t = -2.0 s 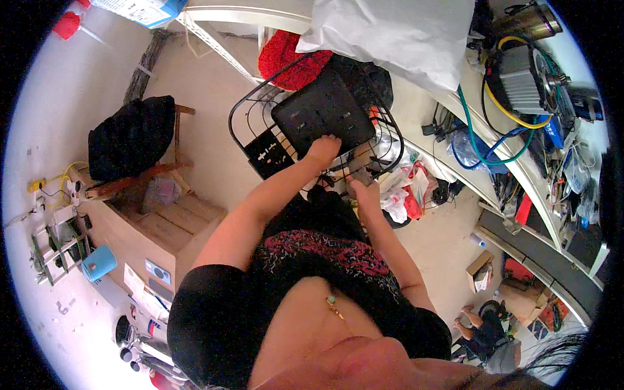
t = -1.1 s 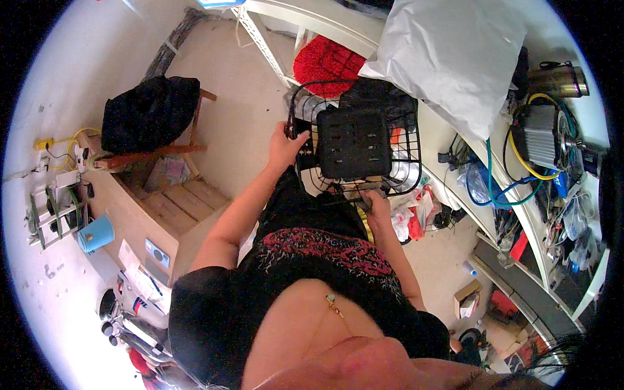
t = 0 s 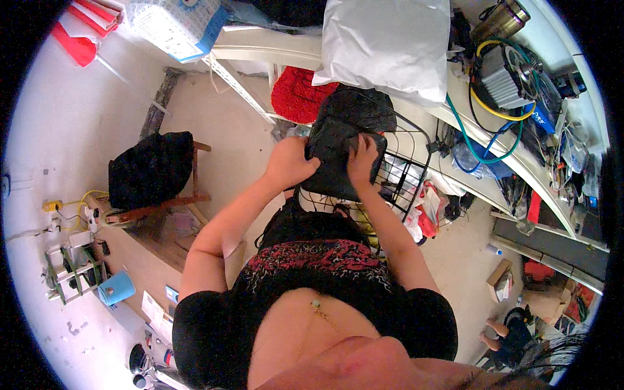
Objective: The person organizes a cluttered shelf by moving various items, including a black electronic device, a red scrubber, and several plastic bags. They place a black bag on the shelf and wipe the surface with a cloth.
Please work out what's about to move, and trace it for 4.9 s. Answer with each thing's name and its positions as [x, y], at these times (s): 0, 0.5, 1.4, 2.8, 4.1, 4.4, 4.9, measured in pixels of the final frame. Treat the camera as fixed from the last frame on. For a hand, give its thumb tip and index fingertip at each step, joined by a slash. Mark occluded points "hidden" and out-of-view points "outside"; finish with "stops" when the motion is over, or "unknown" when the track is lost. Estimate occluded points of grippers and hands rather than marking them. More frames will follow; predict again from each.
black wire basket with plastic base: [355, 160] [359, 165] [371, 161] [368, 168] stops
small gray cleaning cloth: [353, 143] [342, 131] [332, 151] [336, 132] [364, 205] [349, 203] [346, 135]
left hand: [315, 159]/[305, 153] [312, 163]/[303, 155] [327, 155]/[322, 143] [322, 157]/[313, 151] stops
right hand: [353, 149]/[362, 135] [349, 142]/[343, 126] [326, 163]/[328, 147] [345, 147]/[340, 135] [366, 205]/[364, 197] [354, 205]/[352, 198] [345, 141]/[347, 134]

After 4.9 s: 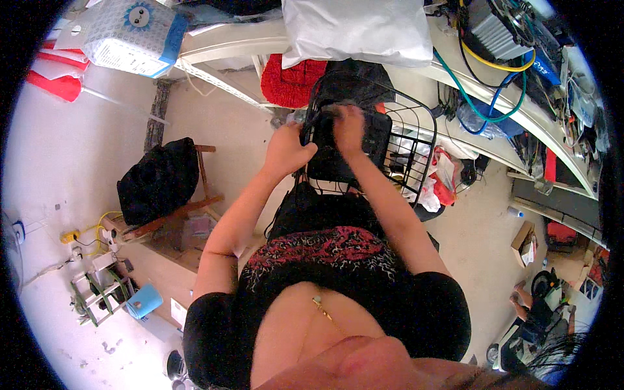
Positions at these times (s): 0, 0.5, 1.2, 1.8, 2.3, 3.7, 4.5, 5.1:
black wire basket with plastic base: [361, 145] [358, 143] [353, 140] [361, 138] [354, 137] [342, 138] [345, 144] [358, 134]
small gray cleaning cloth: [339, 112] [332, 119] [318, 126] [329, 90] [311, 84] [388, 90] [411, 129] [353, 88]
left hand: [312, 145]/[302, 137] [307, 143]/[298, 138] [296, 141]/[292, 135] [306, 140]/[299, 132] [301, 140]/[292, 137] [296, 145]/[290, 133] [299, 146]/[292, 135] [304, 141]/[297, 130]
right hand: [339, 119]/[340, 111] [329, 134]/[329, 124] [322, 126]/[322, 117] [330, 99]/[335, 90] [312, 98]/[313, 85] [399, 101]/[393, 82] [408, 139]/[422, 126] [344, 89]/[355, 89]

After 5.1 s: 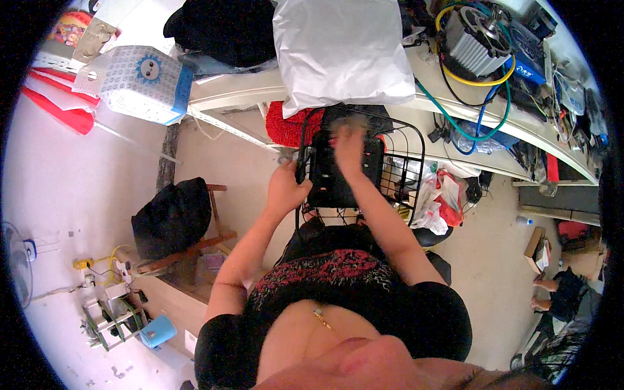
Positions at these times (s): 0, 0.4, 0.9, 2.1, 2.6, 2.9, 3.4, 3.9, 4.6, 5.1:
small gray cleaning cloth: [349, 126] [360, 130] [360, 136] [403, 162] [396, 157] [377, 219] [405, 194] [391, 217] [354, 201] hidden
left hand: [307, 181]/[300, 171] [309, 180]/[301, 166] [315, 177]/[310, 165] [315, 178]/[310, 163] [316, 181]/[308, 160] [314, 180]/[307, 164] [320, 171]/[312, 163] [315, 175]/[306, 162] [316, 177]/[308, 161] [310, 180]/[303, 163]
right hand: [341, 128]/[351, 127] [368, 131]/[368, 130] [365, 137]/[366, 138] [400, 174]/[400, 171] [402, 170]/[399, 157] [381, 220]/[381, 211] [411, 219]/[407, 212] [403, 237]/[395, 226] [361, 199]/[356, 192] [371, 211]/[360, 204]

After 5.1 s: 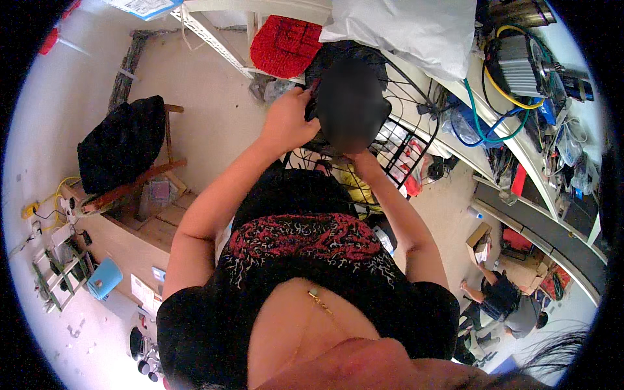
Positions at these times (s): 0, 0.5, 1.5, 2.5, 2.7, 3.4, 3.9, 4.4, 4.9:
black wire basket with plastic base: [359, 130] [377, 124] [384, 130] [314, 120] [292, 123] [263, 138] [297, 132] [308, 122] [327, 133]
small gray cleaning cloth: hidden hidden [293, 129] [298, 140] [296, 150] [307, 115] [328, 86] [318, 81] [334, 94]
short black rod: hidden hidden hidden hidden hidden [259, 104] [269, 106] [277, 119] [260, 125]
left hand: [312, 119]/[306, 97] [309, 115]/[302, 97] [301, 107]/[293, 106] [269, 93]/[247, 101] [267, 108]/[251, 100] [271, 111]/[271, 122] [290, 106]/[293, 114] [294, 121]/[292, 125] [288, 128]/[287, 135]
right hand: [349, 163]/[339, 153] [319, 107]/[320, 96] [286, 140]/[289, 122] [298, 151]/[300, 137] [296, 164]/[296, 149] [306, 129]/[309, 114] [323, 96]/[331, 86] [320, 83]/[322, 74] [329, 105]/[332, 95]

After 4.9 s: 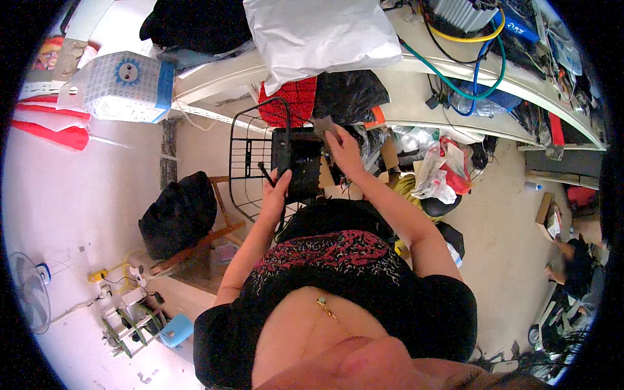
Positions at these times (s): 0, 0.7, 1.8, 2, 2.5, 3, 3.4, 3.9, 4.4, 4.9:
black wire basket with plastic base: [280, 164] [282, 155] [415, 131] [426, 102] [425, 101] [416, 93] stops
small gray cleaning cloth: [325, 127] [333, 148] [410, 172] [408, 141] [393, 117] [389, 130] [370, 161] [403, 204] [373, 188] [371, 122]
short black rod: [266, 175] [300, 162] hidden hidden [325, 151] [348, 150] hidden hidden hidden hidden
left hand: [289, 170]/[291, 175] [319, 165]/[318, 159] [363, 146]/[364, 143] [370, 106]/[376, 93] [324, 156]/[323, 145] [352, 157]/[350, 160] [363, 170]/[362, 170] [354, 95]/[348, 92] [312, 106]/[308, 105] [307, 108]/[303, 106]
right hand: [323, 138]/[324, 128] [336, 159]/[337, 151] [418, 167]/[415, 171] [415, 136]/[413, 141] [399, 108]/[396, 112] [395, 125]/[392, 125] [385, 148]/[380, 151] [422, 203]/[419, 201] [387, 187]/[386, 185] [381, 113]/[383, 115]

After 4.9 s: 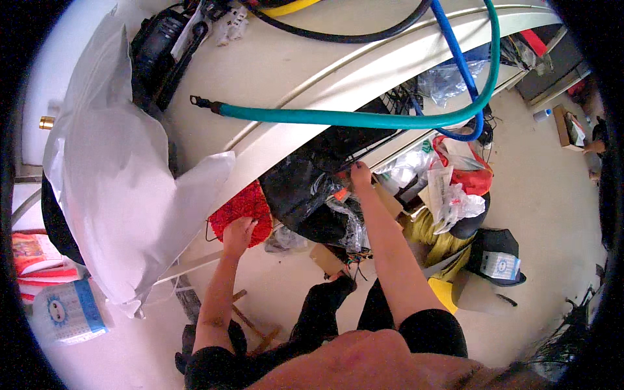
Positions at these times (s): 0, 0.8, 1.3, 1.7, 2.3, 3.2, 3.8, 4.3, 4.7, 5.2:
small gray cleaning cloth: [346, 179] [366, 255] [394, 265] [395, 269] [375, 267] [262, 242] [237, 348] [306, 341] [351, 331] hidden
white plastic bag of dark clothing: [125, 180] [125, 180] [125, 180] [125, 180] [125, 180] [116, 175] [169, 359] [199, 356] [217, 347] [234, 333]
thin black wire bracket: [230, 220] [232, 236] [367, 111] [363, 112] hidden hidden hidden hidden hidden hidden
left hand: [255, 223]/[251, 222] [272, 233]/[274, 226] [359, 128]/[360, 121] [361, 134]/[359, 122] [346, 271]/[344, 255] [111, 224]/[123, 205] unknown
right hand: [351, 163]/[354, 162] [364, 242]/[365, 242] [400, 256]/[399, 253] [402, 263]/[400, 263] [380, 264]/[379, 258] [225, 187]/[232, 175] [281, 379]/[257, 375] [308, 368]/[288, 377] [320, 324]/[305, 295] [327, 348]/[318, 303]

